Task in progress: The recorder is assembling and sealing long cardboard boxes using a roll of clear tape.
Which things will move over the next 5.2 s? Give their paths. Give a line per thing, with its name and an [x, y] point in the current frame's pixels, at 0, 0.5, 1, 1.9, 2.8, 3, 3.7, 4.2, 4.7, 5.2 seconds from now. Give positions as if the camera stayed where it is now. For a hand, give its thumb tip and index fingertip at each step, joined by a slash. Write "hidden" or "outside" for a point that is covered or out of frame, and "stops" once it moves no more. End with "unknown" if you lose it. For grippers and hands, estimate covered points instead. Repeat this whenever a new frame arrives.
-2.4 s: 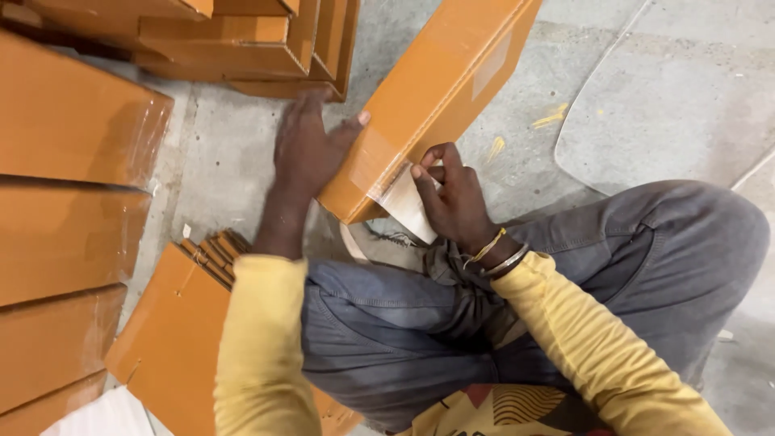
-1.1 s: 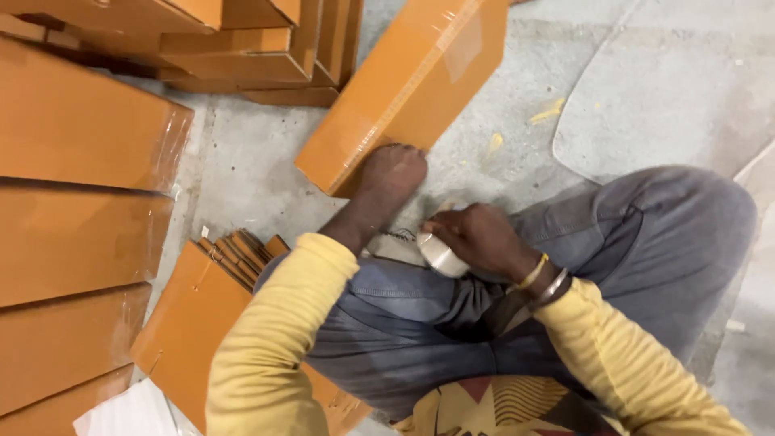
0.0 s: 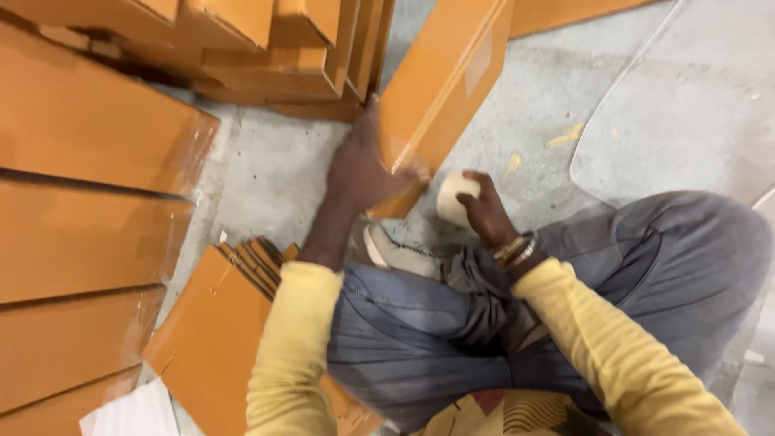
roll of clear tape: [458, 199] [481, 197] [479, 196] [575, 141] [615, 118] [670, 103] [686, 88] [707, 81] [647, 74] [650, 65]
long orange cardboard box: [438, 97] [486, 6] outside outside hidden hidden hidden hidden hidden hidden
long orange cardboard box: hidden hidden hidden outside outside outside [485, 63] [479, 128] [468, 146] [470, 137]
left hand: [420, 158]/[373, 93] [368, 130]/[401, 66] outside [479, 68]/outside outside [568, 57]/outside [533, 92]/outside [486, 94]/[451, 91] [491, 166]/[493, 90] [402, 135]/[388, 70]
right hand: [460, 195]/[464, 174] [482, 191]/[488, 172] [476, 196]/[482, 172] [579, 144]/[583, 114] [619, 127]/[627, 97] [677, 116]/[702, 80] [634, 94]/[695, 62] [635, 98]/[705, 62] [568, 96]/[617, 52] [566, 97]/[616, 51]

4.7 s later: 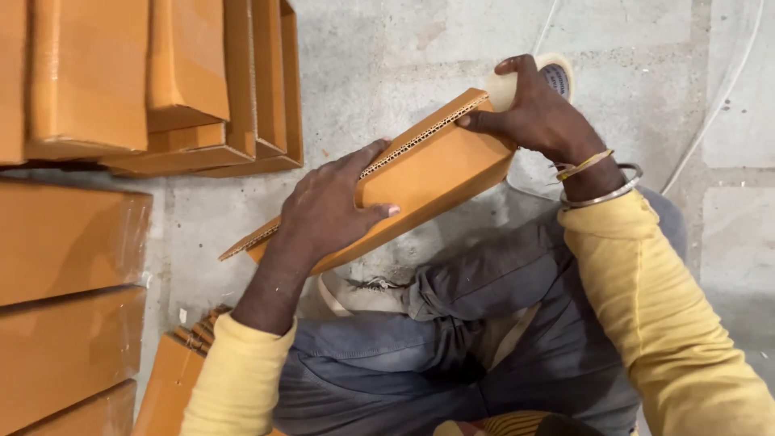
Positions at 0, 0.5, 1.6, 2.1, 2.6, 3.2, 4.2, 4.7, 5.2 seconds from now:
roll of clear tape: [535, 85] [534, 77] [544, 81] [584, 84] [618, 87] [502, 130] [430, 43] outside [397, 40]
long orange cardboard box: [381, 188] [374, 181] [374, 180] [374, 170] [377, 185] [363, 194] [310, 208] [281, 213] [263, 234]
left hand: [396, 213]/[382, 138] [311, 195]/[278, 139] [280, 230]/[199, 218] [407, 220]/[370, 143] [400, 220]/[357, 147] [401, 213]/[361, 149] [392, 200]/[363, 150] [391, 204]/[360, 157] [392, 210]/[360, 157]

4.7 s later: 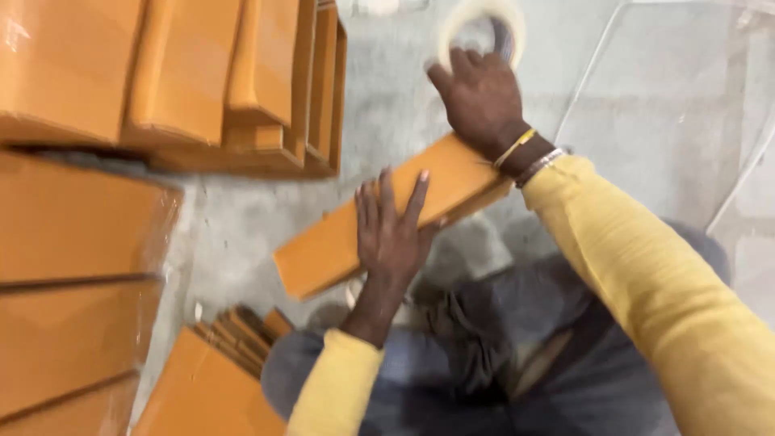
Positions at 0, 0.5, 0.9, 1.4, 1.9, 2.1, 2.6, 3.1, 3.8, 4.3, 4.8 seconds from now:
roll of clear tape: [482, 36] [478, 80] [460, 94] [434, 150] [494, 234] [486, 219] [493, 220] [491, 222] [484, 222] [486, 231] [480, 233]
long orange cardboard box: [390, 216] [387, 231] [404, 214] stops
left hand: [442, 228]/[424, 180] [446, 234]/[427, 179] [382, 101]/[386, 100] [429, 109]/[436, 102] [430, 111]/[430, 108] [442, 127]/[431, 112] [447, 134]/[425, 132] [433, 146]/[438, 148] [431, 115]/[424, 100] [437, 129]/[431, 108] [443, 133]/[443, 138]
right hand: [452, 60]/[445, 50] [435, 111]/[438, 104] [433, 120]/[431, 113] [434, 112]/[441, 67] [491, 217]/[489, 184] [485, 192]/[479, 172] [491, 190]/[495, 183] [496, 198]/[496, 187] [484, 195]/[484, 186] [487, 207]/[494, 206] [478, 217]/[495, 209]

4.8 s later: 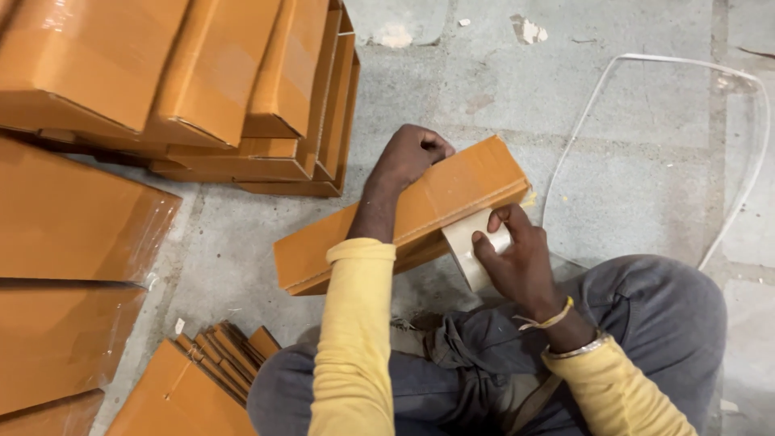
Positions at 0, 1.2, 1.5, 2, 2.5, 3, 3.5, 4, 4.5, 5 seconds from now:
roll of clear tape: [480, 249] [480, 257] [480, 271] [491, 282] [524, 309] [465, 157] [463, 157] [489, 158] [523, 210] [473, 277]
long orange cardboard box: [402, 218] [402, 218] [402, 218] [402, 218] [402, 218] [402, 218] [402, 218] [408, 196] [480, 169] [470, 168]
left hand: [446, 151]/[446, 156] [528, 227]/[519, 223] [493, 236]/[490, 234] [486, 232]/[486, 230] [480, 228]/[482, 221] [481, 242]/[492, 224] [482, 283]/[495, 274] [365, 249]/[329, 174] [441, 244]/[397, 168] [455, 241]/[454, 230]
right hand: [478, 234]/[495, 227] [497, 236]/[488, 214] [486, 236]/[497, 215] [489, 253]/[485, 254] [513, 284]/[503, 276] [428, 180]/[431, 172] [418, 189]/[426, 179] [474, 181]/[471, 175] [534, 196]/[540, 184] [493, 268]/[484, 213]

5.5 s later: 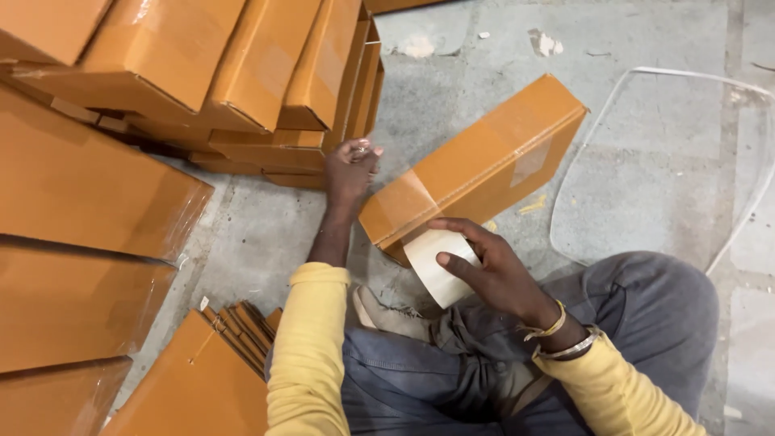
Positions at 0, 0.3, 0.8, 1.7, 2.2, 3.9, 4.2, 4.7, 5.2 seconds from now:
roll of clear tape: [443, 266] [439, 253] [435, 245] [450, 257] [470, 312] [448, 250] [464, 232] [496, 221] [578, 173]
long orange cardboard box: [475, 167] [475, 167] [447, 152] [461, 143] [452, 146] hidden hidden hidden hidden
long orange cardboard box: hidden [469, 53] [469, 53] [469, 53] [469, 53] [469, 53] [469, 53] [507, 53] [494, 119]
left hand: [378, 150]/[370, 144] [388, 184]/[377, 174] [396, 175]/[413, 192] [454, 228]/[456, 225] [445, 215]/[440, 212] outside [389, 76]/[360, 33] [464, 89]/[436, 22] [494, 177]/[417, 138]
right hand: [439, 257]/[430, 227] [430, 234]/[438, 231] [451, 214]/[457, 212] [451, 235]/[462, 211] [456, 287]/[452, 283] [448, 245]/[451, 226] [465, 233]/[466, 208] [493, 230]/[492, 201] [542, 181]/[570, 155]

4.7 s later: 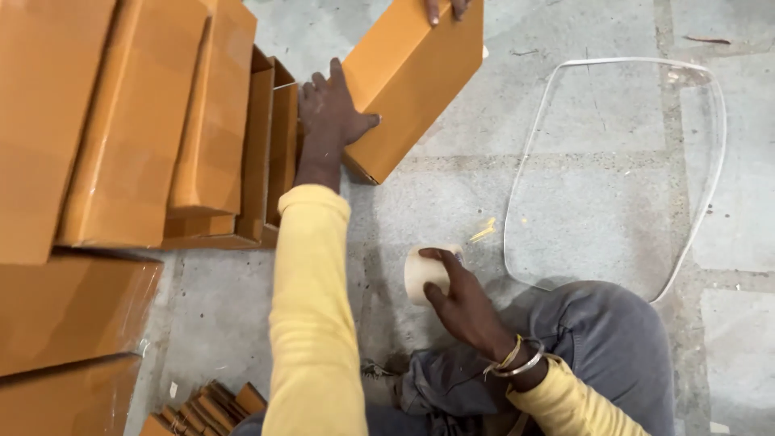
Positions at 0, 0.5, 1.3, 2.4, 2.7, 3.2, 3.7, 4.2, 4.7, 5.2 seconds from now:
roll of clear tape: [431, 274] [499, 219] [433, 223] [449, 257] [450, 247] [437, 246] [308, 193] [377, 165] [341, 179] [344, 161]
long orange cardboard box: [406, 85] [380, 189] [346, 315] [314, 304] [316, 306] [314, 313] [303, 307] [309, 317] [302, 316] [306, 292]
left hand: [381, 122]/[332, 57] [417, 230]/[323, 205] [390, 317]/[328, 269] [389, 305]/[349, 230] [396, 299]/[339, 229] [383, 280]/[331, 227] [382, 280]/[329, 232] [388, 270]/[336, 223] [387, 264]/[329, 229] [395, 253]/[338, 219]
right hand: [429, 285]/[424, 251] [461, 235]/[487, 199] [406, 282]/[403, 233] [452, 226]/[452, 221] [447, 222]/[446, 217] [432, 224]/[433, 215] [338, 198]/[328, 166] [340, 188]/[353, 179] [317, 212]/[315, 202] [325, 198]/[322, 189]

